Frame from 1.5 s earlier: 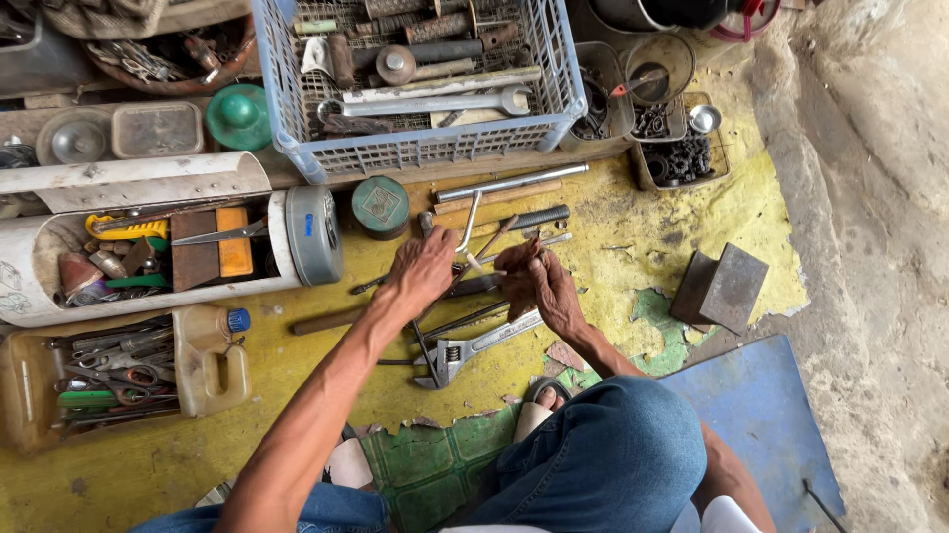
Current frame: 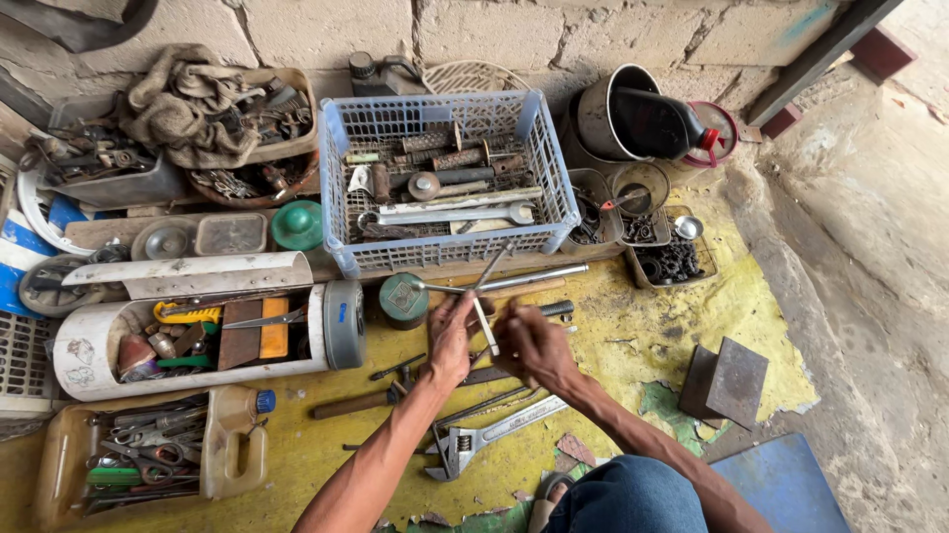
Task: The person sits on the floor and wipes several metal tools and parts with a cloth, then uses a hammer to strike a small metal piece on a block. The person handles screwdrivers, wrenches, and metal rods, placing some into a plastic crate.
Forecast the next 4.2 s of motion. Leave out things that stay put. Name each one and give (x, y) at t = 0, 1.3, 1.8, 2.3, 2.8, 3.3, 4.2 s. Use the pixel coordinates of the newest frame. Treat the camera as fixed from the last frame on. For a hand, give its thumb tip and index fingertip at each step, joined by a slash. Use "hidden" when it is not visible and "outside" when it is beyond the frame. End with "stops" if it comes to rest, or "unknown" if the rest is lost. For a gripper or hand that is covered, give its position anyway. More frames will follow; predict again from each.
brown wiping cloth: (512, 341) (524, 322) (509, 329) (558, 331) (583, 385) (570, 383) (531, 368)
silver Y-shaped socket wrench: (474, 292) (508, 299) (495, 317) (435, 273) (395, 181) (382, 163) (385, 183)
left hand: (469, 295)/(477, 298) (509, 323)/(504, 325) (508, 330)/(502, 334) (446, 282)/(447, 291) (400, 177)/(401, 185) (387, 161)/(391, 159) (450, 394)/(437, 388)
right hand: (518, 324)/(512, 331) (534, 297)/(517, 298) (517, 331)/(512, 323) (560, 333)/(556, 313) (582, 374)/(584, 370) (573, 389)/(575, 380) (529, 371)/(525, 360)

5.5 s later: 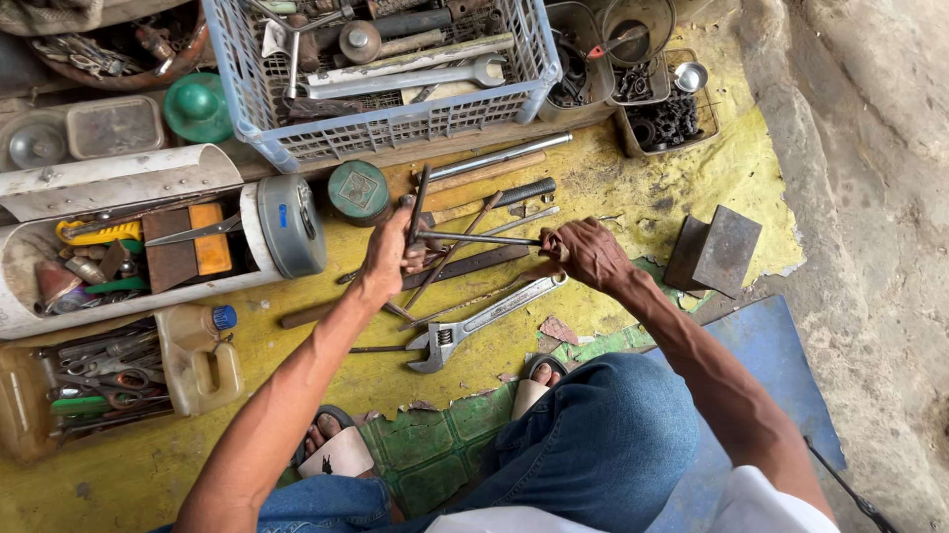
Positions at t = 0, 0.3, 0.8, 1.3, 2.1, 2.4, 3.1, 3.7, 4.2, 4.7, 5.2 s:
brown wiping cloth: (553, 252) (490, 252) (498, 278) (521, 197) (506, 172) (485, 202) (520, 223) (487, 122) (389, 26) (442, 55) (467, 224)
dark T-handle wrench: (472, 238) (530, 259) (474, 249) (498, 245) (521, 229) (434, 269) (399, 166) (399, 70) (334, 31) (344, 78) (370, 82)
left hand: (409, 206)/(423, 230) (450, 225)/(480, 236) (457, 217)/(467, 232) (478, 218)/(507, 223) (512, 238)/(506, 216) (488, 235)/(491, 222) (424, 175)/(427, 176) (367, 137)/(360, 112) (400, 187)/(402, 183) (415, 247)/(409, 251) (413, 301)/(414, 285)
right hand: (546, 248)/(547, 242) (484, 257)/(487, 249) (482, 227)/(483, 245) (509, 193)/(505, 209) (505, 175)/(484, 170) (471, 210)/(464, 197) (502, 237)/(510, 228) (511, 105)/(499, 118) (401, 11)/(404, 12) (433, 76)/(454, 22) (466, 235)/(479, 227)

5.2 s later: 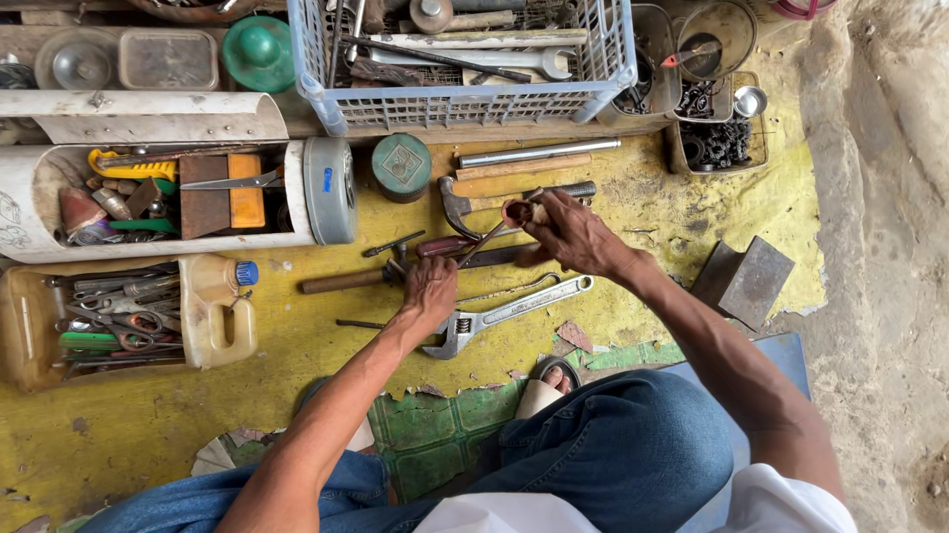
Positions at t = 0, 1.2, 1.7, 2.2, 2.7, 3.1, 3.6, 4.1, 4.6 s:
brown wiping cloth: (523, 219) (545, 191) (513, 257) (600, 251) (607, 264) (594, 267) (559, 247) (524, 246) (528, 237)
thin bent metal rod: (504, 290) (577, 233) (495, 206) (417, 62) (481, 27) (455, 26) (461, 42) stops
rusty T-handle wrench: (483, 241) (483, 241) (483, 241) (483, 241) (483, 241) (483, 241) (507, 223) (506, 226) (526, 278)
left hand: (441, 286)/(444, 270) (544, 249)/(540, 263) (489, 179)/(491, 195) (346, 59)/(363, 74) (411, 11)/(421, 24) (418, 12)/(409, 27) (457, 270)/(444, 268) (444, 273)/(435, 255) (516, 250)/(489, 243)
right hand: (522, 230)/(534, 224) (567, 196)/(551, 190) (508, 243)/(516, 242) (611, 244)/(613, 244) (611, 264)/(618, 267) (600, 262)/(609, 269) (569, 248)/(574, 243) (533, 259)/(532, 251) (520, 254)/(528, 237)

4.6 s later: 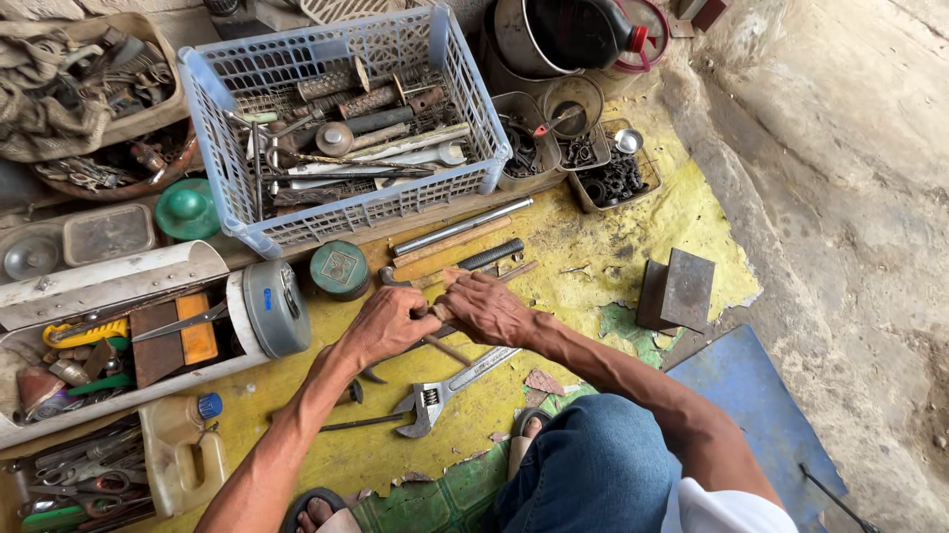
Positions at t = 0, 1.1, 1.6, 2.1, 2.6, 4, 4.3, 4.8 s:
brown wiping cloth: (446, 303) (461, 293) (493, 227) (525, 181) (532, 234) (526, 306) (498, 341) (471, 349)
rusty T-handle wrench: (440, 341) (451, 251) (388, 212) (307, 127) (335, 143) (342, 173) stops
large silver adjustable wrench: (458, 382) (458, 382) (458, 382) (458, 382) (458, 382) (478, 384) (475, 385) (446, 346)
left hand: (435, 318)/(413, 318) (447, 262)/(446, 283) (313, 185)/(330, 222) (191, 131)/(221, 162) (244, 133)/(245, 151) (437, 421)/(420, 369) (435, 424)/(424, 364) (432, 373)/(448, 314)
right hand: (444, 320)/(446, 304) (448, 282)/(452, 278) (483, 230)/(487, 228) (554, 151)/(542, 150) (543, 216)/(541, 209) (524, 321)/(510, 295) (493, 350)/(483, 337) (459, 366)/(475, 354)

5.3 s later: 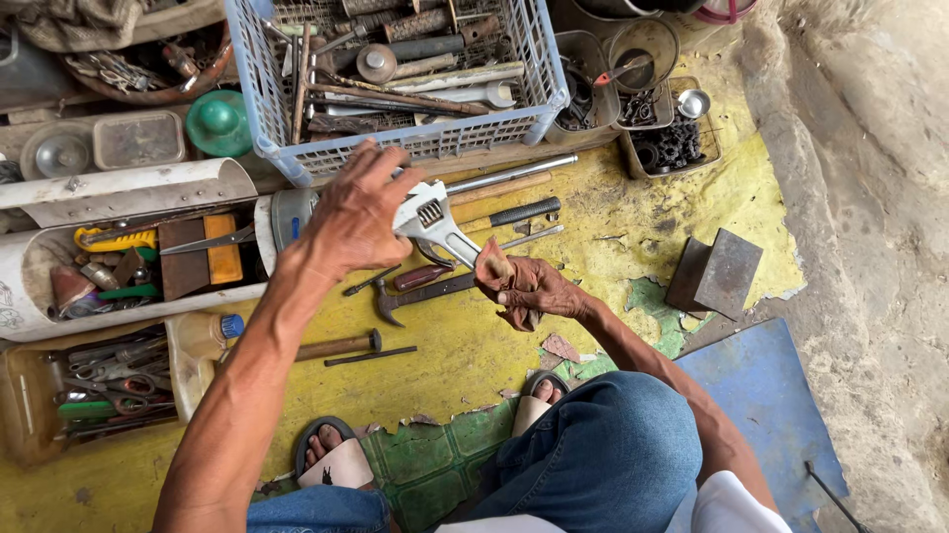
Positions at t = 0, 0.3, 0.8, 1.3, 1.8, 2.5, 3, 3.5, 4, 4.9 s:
brown wiping cloth: (501, 281) (498, 252) (463, 310) (442, 155) (477, 159) (466, 265) (473, 107) (441, 48) (502, 132) (476, 236)
large silver adjustable wrench: (457, 243) (452, 186) (393, 196) (435, 206) (432, 282) (387, 194) (420, 90) (408, 89) stops
left hand: (399, 239)/(420, 176) (392, 170)/(335, 103) (382, 161)/(405, 180) (452, 222)/(425, 196) (465, 239)/(445, 224) (348, 157)/(383, 168) (328, 145)/(310, 123) (334, 158)/(315, 126) (430, 247)/(413, 234) (456, 253)/(443, 244)
right hand: (500, 296)/(500, 286) (493, 265)/(496, 264) (458, 327)/(464, 323) (445, 171)/(487, 121) (566, 101)/(547, 132) (442, 282)/(451, 269) (471, 107)/(481, 85) outside/(440, 20) (535, 129)/(534, 140) (470, 229)/(474, 207)

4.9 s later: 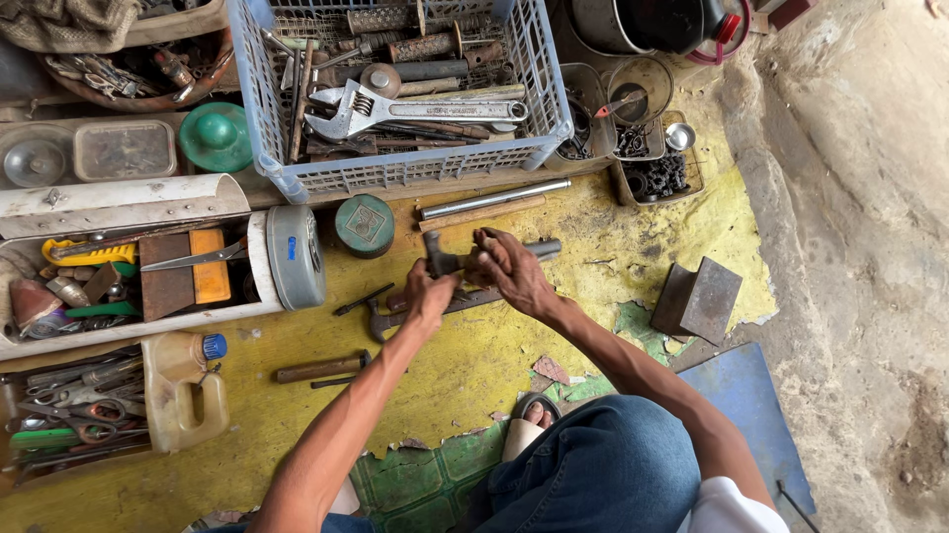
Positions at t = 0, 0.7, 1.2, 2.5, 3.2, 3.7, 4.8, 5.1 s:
brown wiping cloth: (482, 264) (518, 273) (586, 306) (508, 303) (472, 309) (582, 298) (500, 252) (515, 266)
claw hammer with yellow and black handle: (486, 258) (493, 250) (367, 49) hidden (392, 43) stops
claw hammer with rusty metal handle: (457, 303) (457, 303) (457, 303) (445, 311) (509, 292) (506, 296) (444, 333) (465, 295)
left hand: (457, 278)/(443, 267) (459, 255)/(451, 227) (254, 88)/(265, 87) (416, 318)/(420, 296) (464, 312)/(466, 322) (458, 263)/(462, 287) (496, 267)/(492, 266) (503, 287)/(492, 287)
right hand: (478, 258)/(479, 234) (492, 277)/(507, 258) (572, 297)/(584, 293) (508, 297)/(516, 283) (464, 317)/(467, 296) (562, 310)/(579, 297) (486, 228)/(484, 217) (504, 208)/(509, 245)

